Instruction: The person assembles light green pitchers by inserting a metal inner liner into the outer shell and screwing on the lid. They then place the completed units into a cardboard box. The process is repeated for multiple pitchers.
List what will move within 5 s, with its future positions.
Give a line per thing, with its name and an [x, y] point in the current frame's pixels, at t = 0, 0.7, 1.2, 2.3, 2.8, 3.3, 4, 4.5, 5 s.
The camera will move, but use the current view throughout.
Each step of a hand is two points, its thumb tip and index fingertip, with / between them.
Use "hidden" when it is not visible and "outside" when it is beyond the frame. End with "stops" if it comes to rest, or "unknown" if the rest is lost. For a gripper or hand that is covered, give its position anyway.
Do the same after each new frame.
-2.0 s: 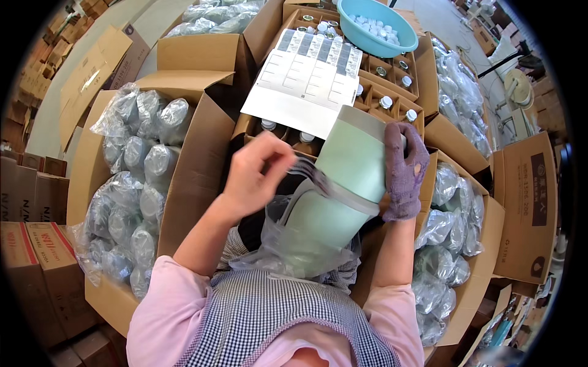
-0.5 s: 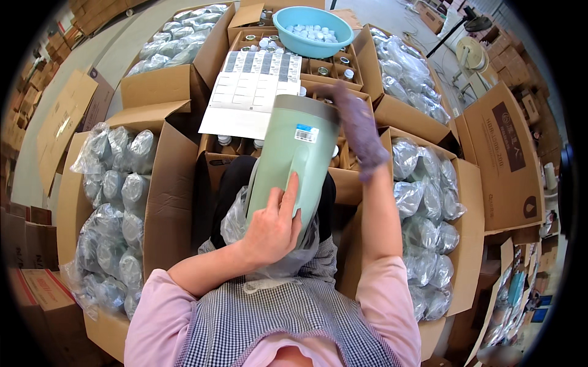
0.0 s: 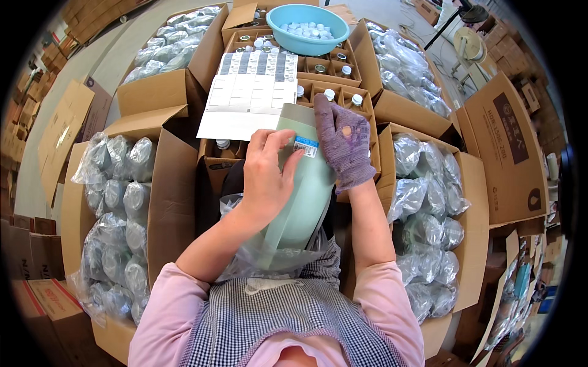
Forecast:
light green pitcher shell: [299, 188] [297, 192] [297, 195] [300, 193] [288, 189] [293, 183] [293, 183] [293, 183] [289, 175]
gray round screw lid: [300, 115] [300, 115] [296, 116] [310, 117] [292, 117] [302, 112] [302, 112] [302, 112] [293, 102]
clear plastic bag: [271, 257] [267, 255] [268, 256] [256, 243] [253, 247] [241, 243] stops
blue and white barcode sticker: [306, 147] [309, 148] [312, 153] [225, 169] hidden hidden hidden hidden hidden
gray and white barcode label: hidden hidden hidden hidden hidden [288, 90] [284, 86] [280, 91] [246, 63]
white sheet of labels: [250, 94] [250, 94] [250, 94] [250, 94] [250, 94] [250, 94] [249, 100] [244, 109] [250, 90]
left hand: [297, 153]/[292, 135] [302, 146]/[294, 139] [299, 157]/[295, 163] [219, 171]/[203, 165] [274, 82]/[273, 78] [278, 91]/[276, 84] [277, 84]/[276, 82] [268, 86]/[267, 86] [235, 64]/[230, 64]
right hand: [319, 104]/[320, 108] [316, 107]/[321, 113] [315, 107]/[319, 118] [329, 106]/[330, 116] [311, 113]/[305, 106] [313, 82]/[319, 71] [292, 87]/[294, 84] [284, 102]/[286, 89] [312, 85]/[302, 85]

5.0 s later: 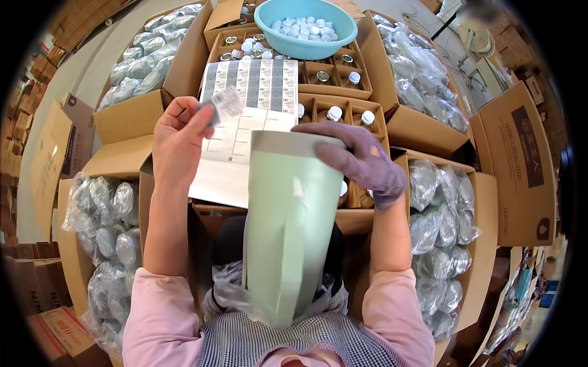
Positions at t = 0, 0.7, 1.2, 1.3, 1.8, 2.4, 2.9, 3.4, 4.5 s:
light green pitcher shell: [289, 225] [287, 241] [289, 242] [288, 242] [289, 244] [291, 251] [309, 253] [284, 277] [304, 280]
gray round screw lid: [292, 142] [292, 152] [297, 152] [296, 152] [298, 153] [305, 158] [327, 161] [287, 180] [295, 102]
clear plastic bag: [243, 294] [265, 299] [266, 301] [266, 301] [267, 303] [263, 306] [271, 314] [278, 328] [282, 329]
gray and white barcode label: [221, 105] [295, 213] [292, 209] [292, 208] [293, 207] [300, 210] [308, 219] hidden hidden
left hand: [206, 107]/[199, 107] [285, 209]/[270, 203] [283, 206]/[266, 202] [284, 205]/[267, 201] [286, 207]/[266, 203] [239, 167]/[234, 153] [281, 270]/[264, 246] [259, 165]/[285, 150] [292, 152]/[289, 107]
right hand: [319, 146]/[304, 132] [325, 184]/[302, 159] [311, 208]/[303, 160] [311, 211]/[302, 161] [310, 211]/[300, 158] [319, 226]/[310, 166] [316, 213]/[337, 172] [366, 218]/[323, 190] [374, 66]/[345, 67]

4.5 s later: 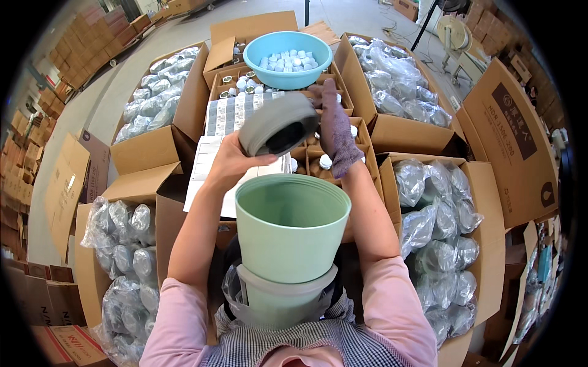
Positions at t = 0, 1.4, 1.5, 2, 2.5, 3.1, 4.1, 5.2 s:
gray round screw lid: [278, 126] [285, 166] [282, 167] [330, 191] [338, 142] [271, 158] [233, 160] [232, 152]
shiny silver inner liner: hidden [355, 197] [356, 195] [351, 120] [283, 110] [286, 195] [281, 216] [281, 235]
left hand: [274, 161]/[270, 128] [266, 169]/[276, 167] [267, 172]/[273, 171] [301, 128]/[325, 162] [241, 103]/[284, 97] [222, 176]/[278, 164] [210, 177]/[207, 151] [214, 174]/[205, 146]
right hand: [326, 82]/[310, 89] [357, 203]/[358, 186] [356, 200]/[361, 186] [357, 117]/[362, 78] [328, 74]/[339, 42] [307, 194]/[284, 163] [273, 231]/[303, 198] [290, 242]/[275, 215]

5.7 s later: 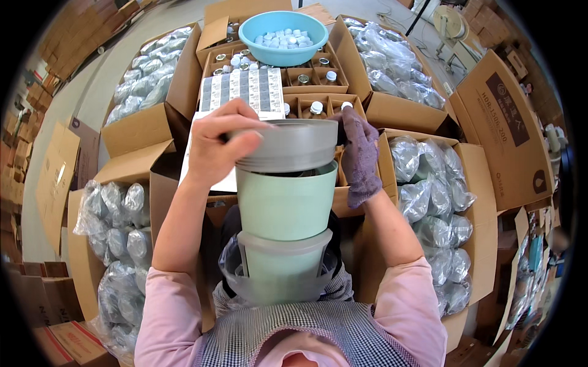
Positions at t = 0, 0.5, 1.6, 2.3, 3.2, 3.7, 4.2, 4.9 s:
light green pitcher shell: [285, 229] [296, 233] [283, 231] [280, 226] [284, 234] [278, 238] [281, 239] [290, 235]
gray round screw lid: [287, 144] [303, 167] [285, 159] [281, 152] [297, 169] [281, 168] [288, 166] [308, 161]
left hand: [262, 140]/[268, 131] [296, 183]/[302, 160] [223, 128]/[277, 134] [230, 136]/[249, 151] [286, 181]/[291, 167] [229, 169]/[258, 165] [276, 191]/[281, 164] [308, 164]/[308, 149]
right hand: [347, 109]/[325, 124] [323, 124]/[281, 138] [349, 110]/[305, 86] [312, 120]/[278, 96] [314, 131]/[296, 159] [313, 144]/[301, 155] [311, 134]/[290, 122] [314, 138]/[281, 138]

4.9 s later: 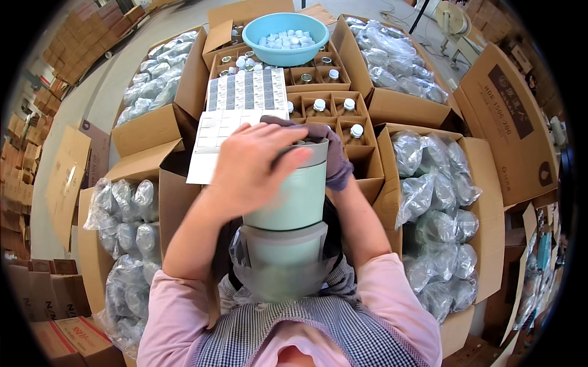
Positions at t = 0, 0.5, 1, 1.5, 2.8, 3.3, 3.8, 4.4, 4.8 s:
light green pitcher shell: [285, 220] [282, 222] [276, 219] [277, 217] [279, 217] [273, 218] [315, 264] [303, 231] [278, 250]
gray round screw lid: [303, 151] [298, 155] [277, 153] [277, 148] [292, 155] [271, 154] [349, 217] [332, 147] [291, 141]
clear plastic bag: [280, 277] [280, 277] [280, 277] [280, 277] [280, 277] [280, 277] [258, 298] [268, 299] [265, 254]
left hand: [301, 153]/[302, 139] [286, 157]/[280, 153] [242, 149]/[261, 148] [222, 132]/[263, 140] [264, 150]/[282, 146] [215, 147]/[253, 147] [284, 204]/[297, 219] [237, 295]/[245, 279] [265, 78]/[258, 100]
right hand: [309, 130]/[278, 131] [296, 136]/[268, 138] [287, 143]/[272, 134] [303, 121]/[278, 122] [318, 143]/[279, 139] [278, 148]/[278, 146] [352, 255]/[339, 221] [340, 168]/[325, 157] [269, 217]/[256, 168]

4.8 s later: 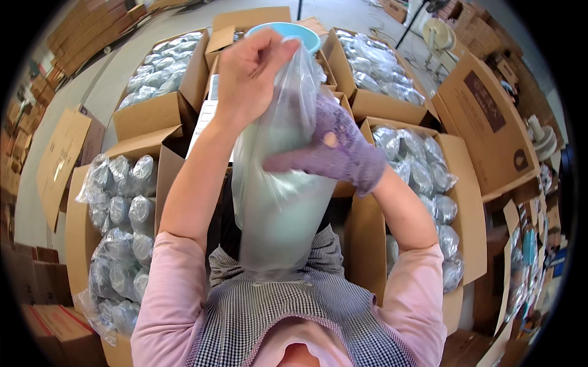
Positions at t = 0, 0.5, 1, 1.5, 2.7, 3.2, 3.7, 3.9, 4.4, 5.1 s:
light green pitcher shell: [280, 188] [318, 184] [334, 191] [406, 174] [391, 203] [380, 216] [398, 213] stops
gray round screw lid: [294, 108] [350, 113] [398, 162] [384, 103] [394, 196] [382, 213] [398, 212] stops
clear plastic bag: [280, 156] [336, 170] [353, 189] [416, 170] [391, 195] [381, 204] [399, 209] stops
bagged green pitcher: hidden hidden hidden hidden hidden [414, 239] [417, 222] [415, 222] [421, 221] [412, 216]
left hand: [292, 45]/[283, 60] [265, 215]/[262, 209] [303, 188]/[299, 175] [423, 163]/[431, 162] [375, 241]/[372, 241] [360, 252]/[358, 250] [352, 249]/[359, 246] [338, 235]/[346, 230] [320, 226]/[330, 221] [314, 225]/[321, 220]
right hand: [282, 138]/[274, 107] [388, 128]/[388, 122] [399, 180]/[409, 173] [396, 228]/[404, 225] [422, 215]/[424, 213] [422, 205]/[421, 200] [398, 205]/[401, 205] [390, 211]/[395, 210] [402, 204]/[407, 203] [421, 229]/[423, 227]

